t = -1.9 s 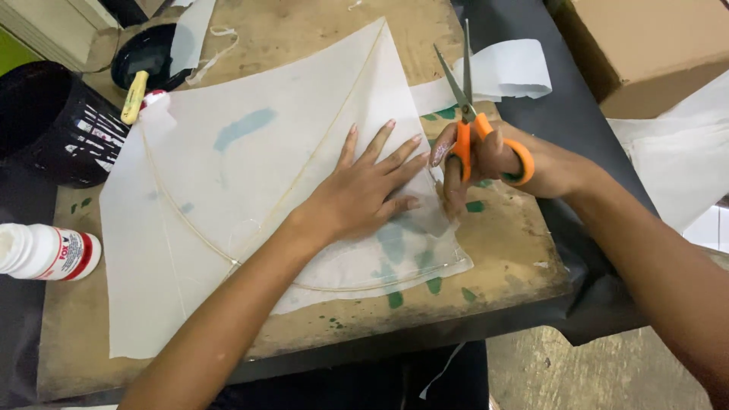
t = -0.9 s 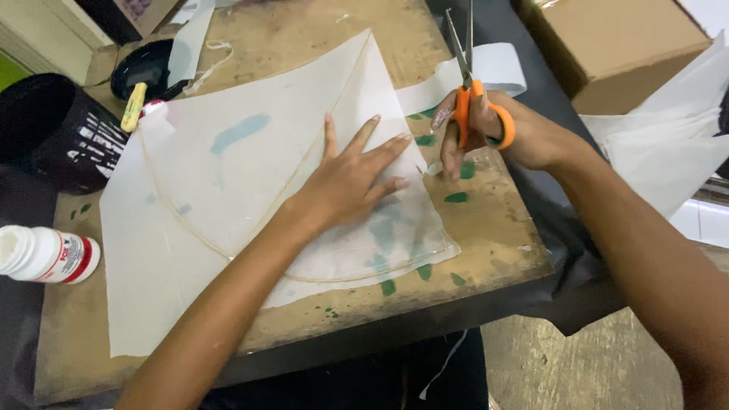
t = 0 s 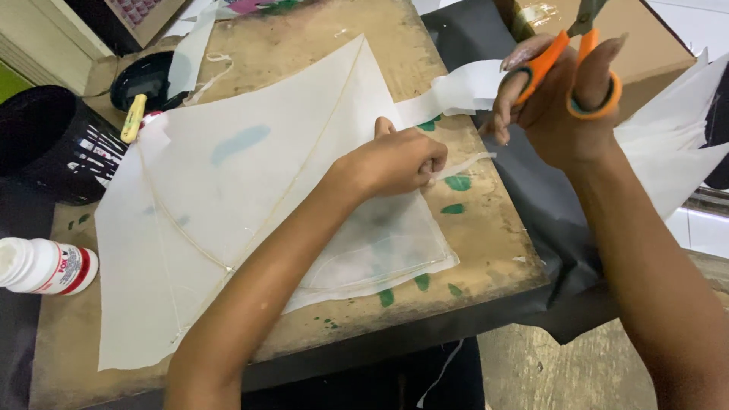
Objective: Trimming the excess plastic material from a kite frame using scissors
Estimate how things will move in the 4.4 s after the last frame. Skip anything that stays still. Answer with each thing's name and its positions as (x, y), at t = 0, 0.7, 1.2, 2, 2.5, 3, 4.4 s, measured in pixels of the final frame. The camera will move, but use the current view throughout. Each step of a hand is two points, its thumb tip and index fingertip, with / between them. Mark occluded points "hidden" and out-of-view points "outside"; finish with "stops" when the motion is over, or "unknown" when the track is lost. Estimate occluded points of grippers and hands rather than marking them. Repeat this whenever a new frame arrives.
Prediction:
orange-handled scissors: (579, 32) (493, 183) (447, 174) (425, 165) (426, 160) (426, 155) (423, 146)
white plastic kite with bamboo frame: (264, 210) (266, 209) (264, 208) (264, 205) (266, 202) (267, 199) (266, 193)
narrow white plastic strip: (461, 165) (454, 81) (450, 67) (445, 79) (432, 80) (428, 97) (437, 103)
left hand: (407, 160)/(421, 177) (441, 120)/(434, 123) (438, 104)/(428, 111) (437, 101)/(426, 111) (426, 96)/(415, 105) (422, 95)/(417, 103) (428, 96)/(422, 104)
right hand: (618, 50)/(511, 68) (505, 211)/(549, 228) (435, 204)/(481, 212) (413, 191)/(459, 205) (414, 186)/(457, 197) (411, 181)/(457, 188) (405, 168)/(456, 173)

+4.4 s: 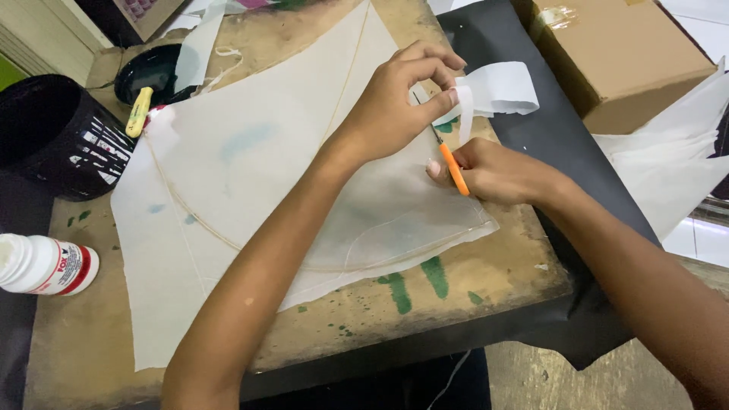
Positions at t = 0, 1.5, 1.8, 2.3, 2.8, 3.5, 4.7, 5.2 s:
orange-handled scissors: (443, 147) (445, 141) (444, 138) (447, 139) (445, 137) (445, 135) stops
white plastic kite with bamboo frame: (282, 191) (286, 184) (286, 181) (287, 172) stops
narrow white plastic strip: (464, 102) (468, 104) (463, 103) (455, 85) (463, 71) (464, 66) (467, 57) (469, 57)
left hand: (455, 95)/(448, 104) (461, 101)/(453, 102) (457, 101)/(447, 102) (450, 84)/(450, 82) (454, 66)/(454, 71) (454, 61)/(455, 64) (464, 50)/(464, 57) (461, 53)/(462, 59)
right hand: (424, 169)/(477, 176) (443, 161)/(438, 160) (434, 165)/(472, 188) (435, 171)/(471, 184) (431, 160)/(479, 163) (430, 157)/(466, 168) (433, 154)/(472, 164) (429, 152)/(471, 162)

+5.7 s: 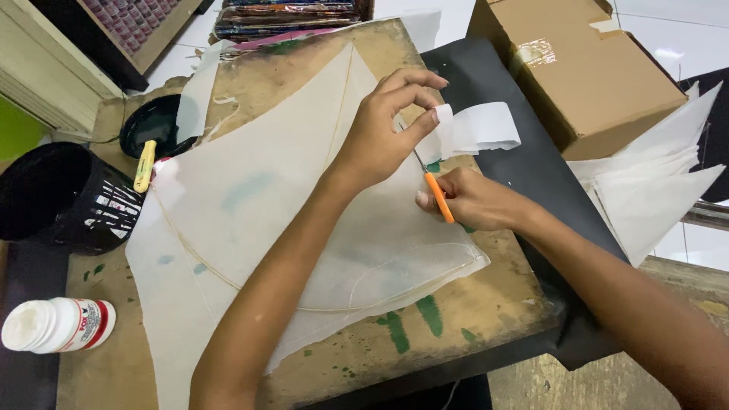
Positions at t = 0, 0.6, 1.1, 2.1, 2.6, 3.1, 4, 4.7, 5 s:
orange-handled scissors: (428, 177) (427, 175) (428, 176) (423, 170) (424, 175) (426, 173) (423, 162) (425, 153) (426, 153)
white plastic kite with bamboo frame: (281, 230) (281, 228) (281, 229) (279, 229) (278, 229) (283, 229) (287, 216) stops
narrow white plastic strip: (445, 116) (448, 118) (445, 117) (442, 113) (409, 96) (442, 102) (432, 88) (436, 85) (436, 84)
left hand: (437, 112)/(439, 118) (441, 114)/(440, 120) (438, 114)/(439, 120) (435, 110)/(437, 115) (402, 89)/(400, 98) (435, 98)/(432, 104) (422, 87)/(425, 91) (428, 80)/(425, 86) (429, 81)/(426, 85)
right hand: (416, 198)/(458, 205) (413, 197)/(454, 201) (412, 200)/(460, 202) (409, 190)/(453, 193) (410, 202)/(455, 199) (411, 193)/(458, 194) (406, 189)/(457, 185) (412, 177)/(455, 180) (411, 180)/(455, 181)

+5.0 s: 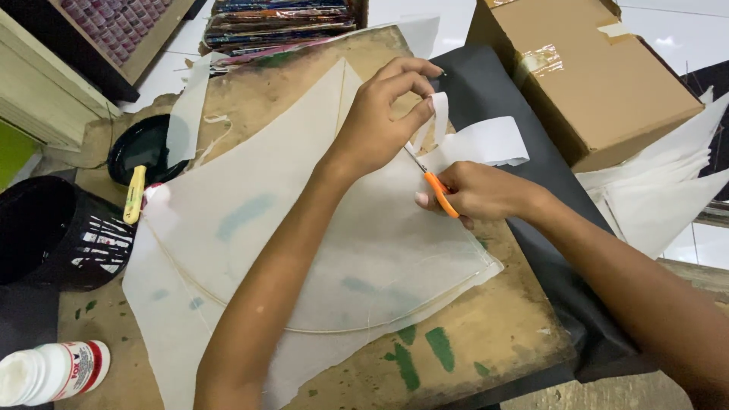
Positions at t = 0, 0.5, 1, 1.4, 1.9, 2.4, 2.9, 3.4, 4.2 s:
orange-handled scissors: (429, 175) (430, 176) (429, 175) (426, 173) (426, 174) (429, 174) (423, 164) (421, 167) (417, 164)
narrow white plastic strip: (440, 106) (435, 104) (438, 100) (437, 99) (435, 99) (431, 91) (438, 91) stops
left hand: (432, 102)/(429, 107) (427, 100)/(427, 105) (428, 97)/(427, 102) (429, 96)/(427, 102) (428, 96)/(424, 103) (423, 87)/(420, 93) (431, 87)/(427, 97) stops
right hand: (415, 203)/(461, 204) (418, 203)/(464, 203) (418, 198)/(463, 200) (416, 195)/(461, 198) (415, 197)/(462, 202) (419, 202)/(461, 199) (414, 187)/(457, 191) (411, 193)/(456, 194) (405, 185)/(448, 185)

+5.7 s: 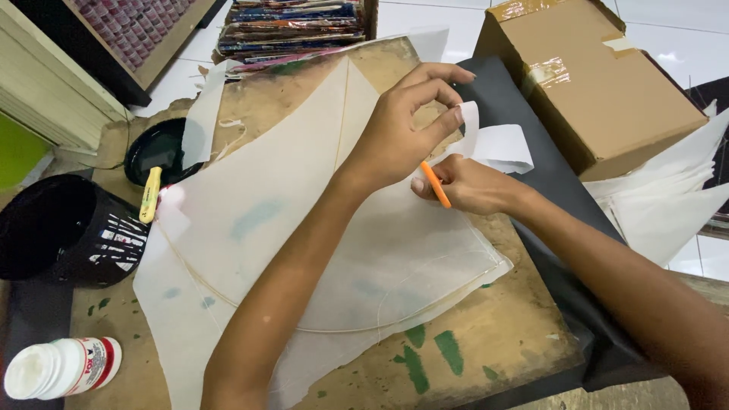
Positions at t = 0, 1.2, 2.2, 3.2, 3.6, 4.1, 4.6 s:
orange-handled scissors: (425, 167) (431, 166) (451, 199) (454, 192) (445, 184) (436, 181) (435, 181)
white plastic kite with bamboo frame: (294, 248) (295, 249) (306, 268) (309, 261) stops
narrow white plastic strip: (469, 114) (471, 110) (453, 138) (476, 105) (478, 106) (479, 93) (482, 94)
left hand: (459, 111)/(456, 121) (462, 105)/(458, 118) (448, 135)/(449, 139) (468, 100)/(459, 111) (471, 102)/(465, 112) (471, 89)/(466, 99) (475, 90)/(471, 97)
right hand: (415, 186)/(458, 184) (416, 189)/(463, 188) (442, 232)/(484, 240) (439, 219)/(491, 237) (430, 205)/(477, 214) (422, 200)/(465, 205) (422, 202)/(467, 208)

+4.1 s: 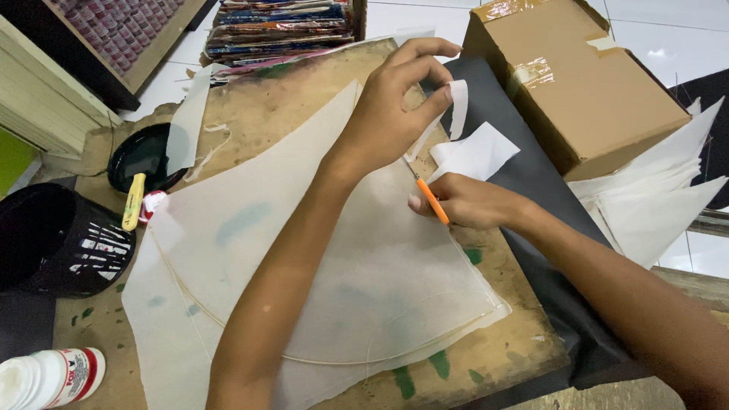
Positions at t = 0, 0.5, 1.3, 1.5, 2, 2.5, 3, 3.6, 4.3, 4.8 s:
narrow white plastic strip: (458, 93) (461, 95) (458, 86) (456, 84) (455, 82) (472, 92) (464, 86) (474, 89) (471, 88) (481, 93)
left hand: (450, 90)/(445, 100) (454, 91)/(450, 98) (450, 83)/(444, 93) (449, 80)/(444, 91) (448, 77)/(443, 88) (465, 86)/(460, 99) (459, 80)/(453, 90) (467, 82)/(460, 96) (466, 82)/(462, 93) (470, 89)/(467, 100)

